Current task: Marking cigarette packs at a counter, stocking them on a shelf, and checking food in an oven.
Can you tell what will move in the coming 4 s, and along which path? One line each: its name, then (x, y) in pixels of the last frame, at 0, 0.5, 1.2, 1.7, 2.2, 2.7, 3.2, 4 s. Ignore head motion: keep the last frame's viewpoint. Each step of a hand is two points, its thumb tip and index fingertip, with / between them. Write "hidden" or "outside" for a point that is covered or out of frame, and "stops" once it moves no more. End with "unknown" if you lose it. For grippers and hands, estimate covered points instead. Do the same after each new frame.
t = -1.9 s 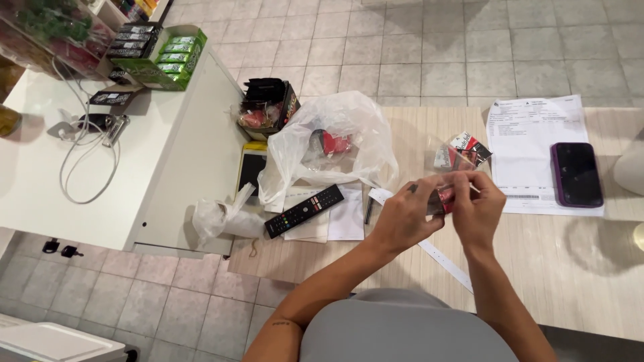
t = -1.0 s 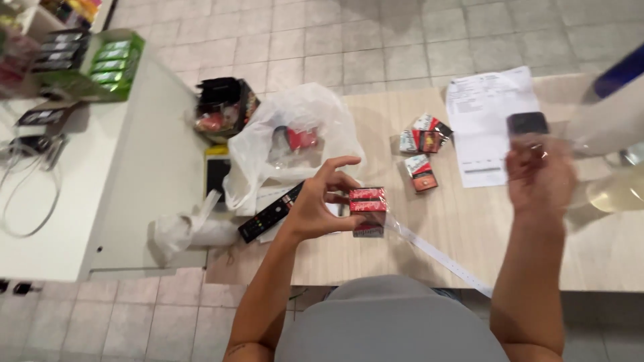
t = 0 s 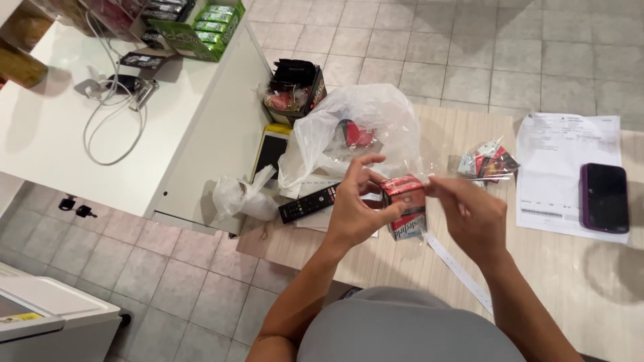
pair of red cigarette packs: (406, 206) (400, 215) (330, 227) (312, 209) (296, 179) (470, 156) (461, 167) (459, 176)
clear cellophane wrapper: (433, 183) (435, 179) (366, 143) hidden hidden hidden hidden hidden
long white label strip: (455, 266) (455, 266) (455, 266) (455, 266) (455, 266) (433, 242) (464, 274) (464, 274)
left hand: (404, 207)/(382, 161) (397, 212)/(381, 160) (331, 224)/(295, 173) (309, 211)/(313, 123) (295, 188)/(224, 135) (461, 161)/(436, 135) (455, 169)/(443, 159) (335, 124)/(334, 118)
right hand: (433, 194)/(430, 182) (452, 173)/(452, 168) (373, 153)/(361, 155) (324, 150)/(324, 157) (378, 174)/(364, 148) (429, 212)/(428, 205) (517, 233)/(521, 228) (468, 221)/(470, 218)

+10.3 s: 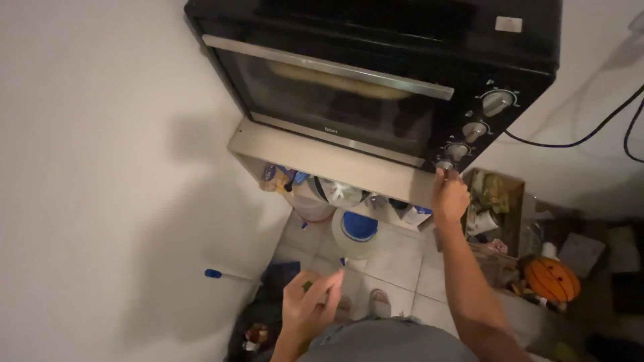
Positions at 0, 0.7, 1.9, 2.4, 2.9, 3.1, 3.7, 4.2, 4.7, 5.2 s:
glass oven door: (332, 99) (332, 99) (326, 166) (332, 171) (317, 174) (309, 172) (295, 174) stops
silver oven timer knob: (445, 167) (456, 161) (443, 181) stops
left hand: (336, 277)/(341, 275) (336, 257)/(338, 256) (331, 166)/(340, 165) (326, 188)/(332, 180) (321, 188)/(335, 185) (320, 188)/(340, 201) (274, 206)/(286, 209) (240, 218)/(261, 221) (247, 212)/(268, 214) (249, 217)/(271, 219)
right hand: (439, 168)/(447, 179) (470, 155)/(456, 160) unknown

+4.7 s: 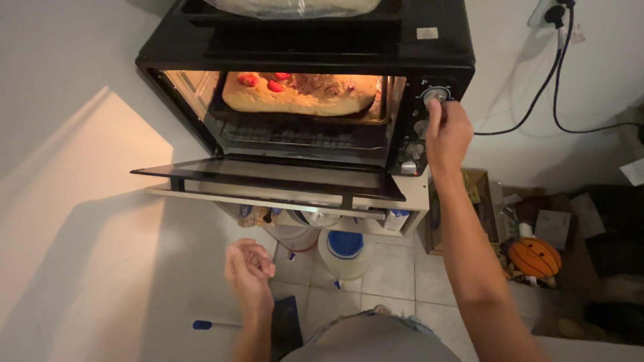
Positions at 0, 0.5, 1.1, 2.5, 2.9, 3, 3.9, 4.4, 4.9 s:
silver oven temperature knob: (436, 98) (438, 99) (398, 113) hidden hidden hidden hidden hidden hidden
left hand: (234, 247)/(256, 244) (237, 252)/(260, 249) (284, 266)/(292, 263) unknown
right hand: (436, 102)/(440, 124) (440, 108)/(440, 119) (441, 319)/(445, 330) outside outside outside outside outside outside

